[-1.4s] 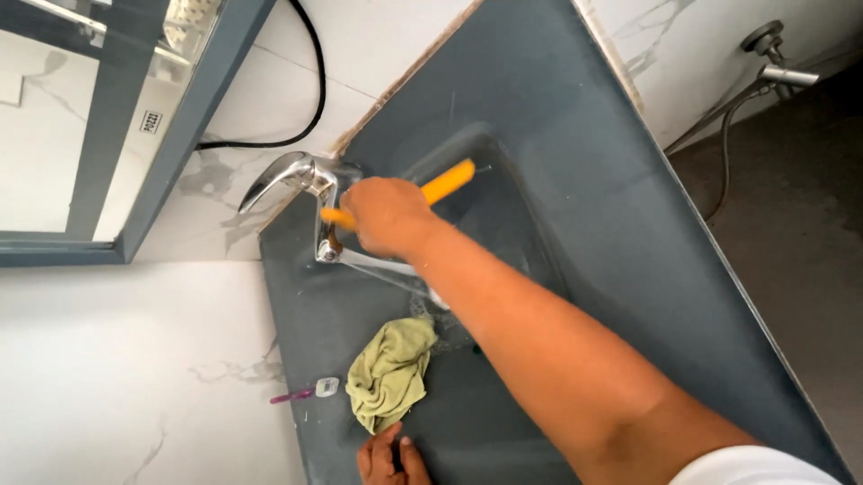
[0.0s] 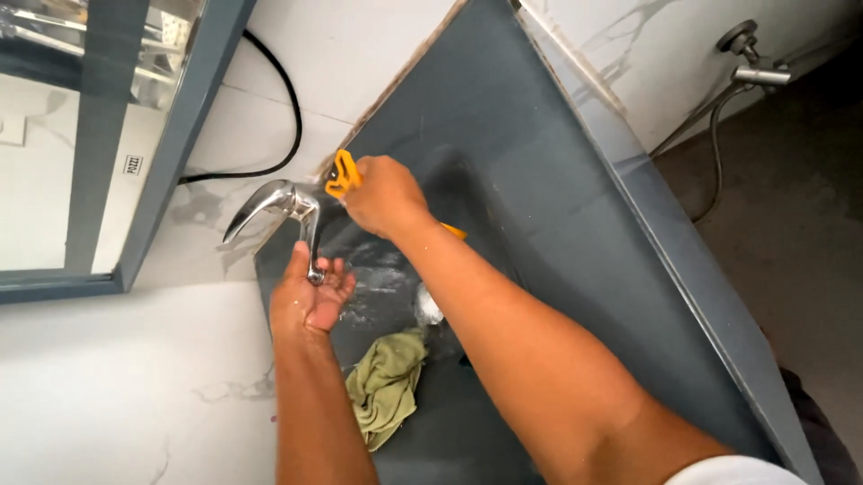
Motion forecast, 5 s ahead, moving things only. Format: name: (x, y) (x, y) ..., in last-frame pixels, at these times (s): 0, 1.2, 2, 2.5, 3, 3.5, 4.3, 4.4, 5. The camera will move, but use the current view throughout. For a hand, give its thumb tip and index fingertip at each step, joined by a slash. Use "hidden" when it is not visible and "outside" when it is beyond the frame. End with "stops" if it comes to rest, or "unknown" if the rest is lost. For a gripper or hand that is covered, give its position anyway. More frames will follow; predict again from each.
yellow plastic scraper: (394, 205) (388, 230) (353, 235) (332, 211) (349, 206) (332, 214) (346, 233) (346, 234) (362, 239)
left hand: (294, 243)/(313, 253) (311, 234)/(331, 236) (306, 234)/(322, 238) (304, 237)/(320, 240) (298, 237)/(316, 239) (301, 236)/(322, 241) (295, 235)/(312, 235) stops
right hand: (341, 198)/(354, 184) (365, 272)/(357, 262) (357, 277)/(346, 282) (340, 258)/(312, 258) (352, 257)/(329, 252) (330, 264)/(308, 257) (340, 275)/(321, 265) (334, 279)/(321, 259) (330, 272)/(327, 260)

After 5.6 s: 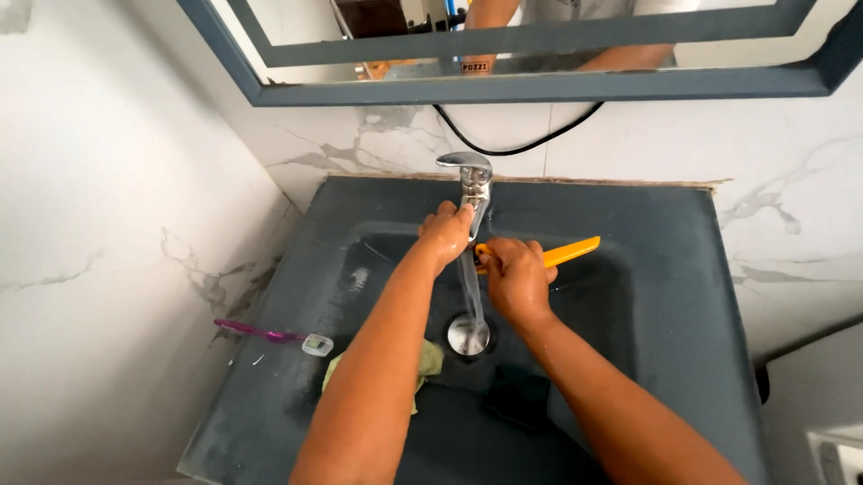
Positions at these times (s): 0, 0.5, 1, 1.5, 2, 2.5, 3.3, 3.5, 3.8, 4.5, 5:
yellow plastic scraper: (538, 259) (533, 271) (516, 267) (527, 270) (536, 275) (541, 257) (548, 260) (539, 264) (550, 257) (560, 236) (566, 224)
dark green scouring pad: (516, 396) (516, 396) (516, 396) (516, 396) (516, 396) (516, 396) (516, 396) (516, 396) (516, 396) (513, 409) (436, 296)
left hand: (465, 206)/(457, 212) (468, 208)/(459, 214) (469, 205)/(457, 210) (468, 204)/(460, 214) (466, 202)/(458, 210) (468, 207)/(459, 212) (471, 206)/(462, 211) (473, 206)/(462, 212) (470, 205)/(463, 212) (518, 392)/(480, 358) (450, 290)/(433, 276)
right hand: (488, 256)/(485, 250) (482, 255)/(484, 247) (475, 271)/(474, 258) (482, 251)/(481, 246) (486, 261)/(489, 253) (486, 255)/(486, 247) (492, 256)/(491, 249) (493, 267)/(487, 256) (491, 262)/(489, 254) (506, 251)/(506, 241) (541, 226)/(541, 219)

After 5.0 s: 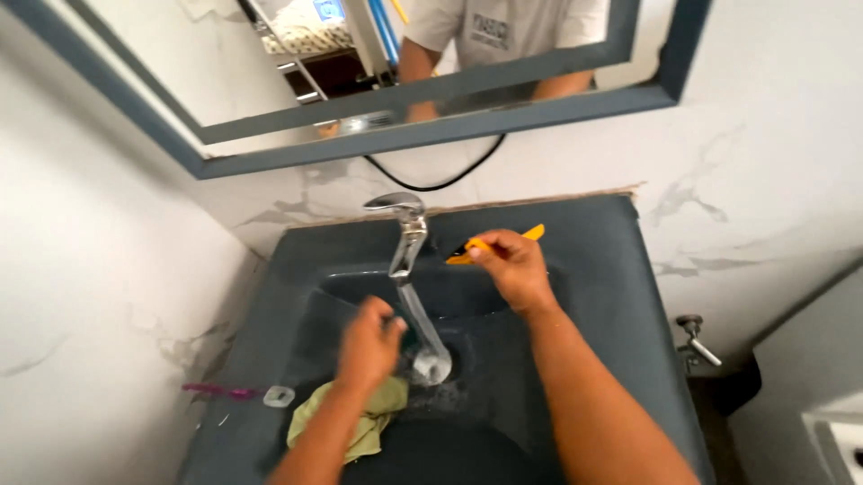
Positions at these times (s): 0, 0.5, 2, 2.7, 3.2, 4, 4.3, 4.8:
yellow plastic scraper: (496, 247) (506, 241) (503, 242) (500, 246) (492, 252) (502, 299) (497, 297) (507, 288)
dark green scouring pad: (384, 330) (407, 301) hidden hidden hidden (427, 277) (457, 265) (427, 317)
left hand: (405, 322)/(389, 312) (417, 289)/(388, 260) (406, 262)/(401, 256) (413, 271)/(399, 258) (412, 263)/(399, 256) (441, 252)/(404, 248) (446, 229)/(410, 229) (414, 289)/(402, 286)
right hand: (474, 252)/(474, 246) (474, 248)/(476, 241) (467, 253)/(470, 245) (461, 257)/(464, 251) (458, 258)/(461, 250) (464, 339)/(468, 332) (464, 340)/(465, 324) (473, 297)/(471, 267)

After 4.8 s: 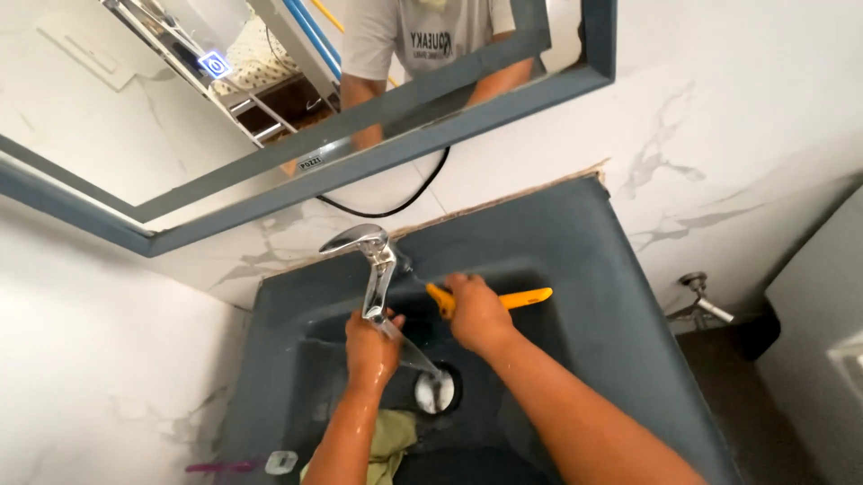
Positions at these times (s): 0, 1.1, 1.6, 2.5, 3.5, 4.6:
yellow plastic scraper: (488, 300) (410, 266) (405, 276) (417, 274) (412, 272) (389, 249)
left hand: (397, 321)/(386, 320) (404, 288)/(399, 247) (411, 299)/(399, 289) (405, 293)/(399, 280) (410, 292)/(399, 277) (385, 262)/(373, 252)
right hand: (455, 318)/(448, 287) (475, 241)/(477, 245) (488, 241)/(488, 245) (496, 240)/(497, 244) stops

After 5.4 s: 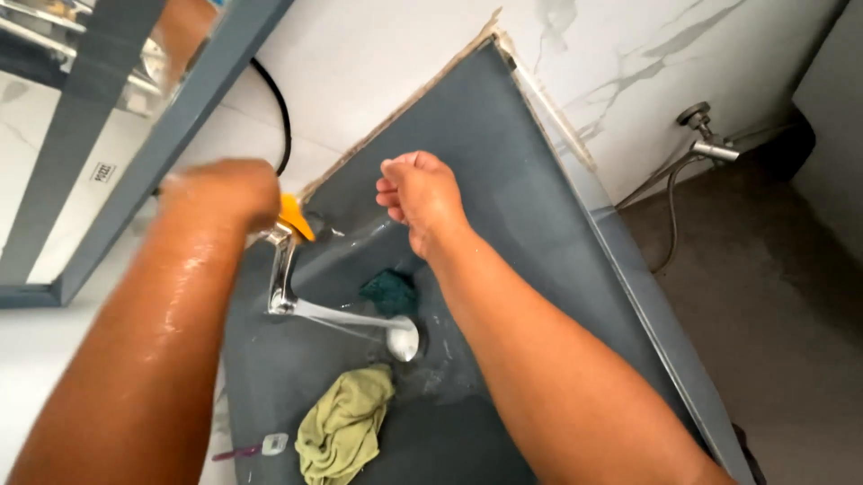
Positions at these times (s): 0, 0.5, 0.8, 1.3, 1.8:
yellow plastic scraper: (274, 210) (217, 255) (243, 283) (285, 286) (234, 342)
left hand: (279, 229)/(262, 215) (212, 267)/(222, 247) (232, 298)/(239, 256) (278, 314)/(260, 263) (247, 348)/(213, 329)
right hand: (385, 165)/(389, 169) (387, 164)/(391, 167) (389, 171)/(391, 174) (371, 212)/(370, 210) (402, 299)/(393, 279)

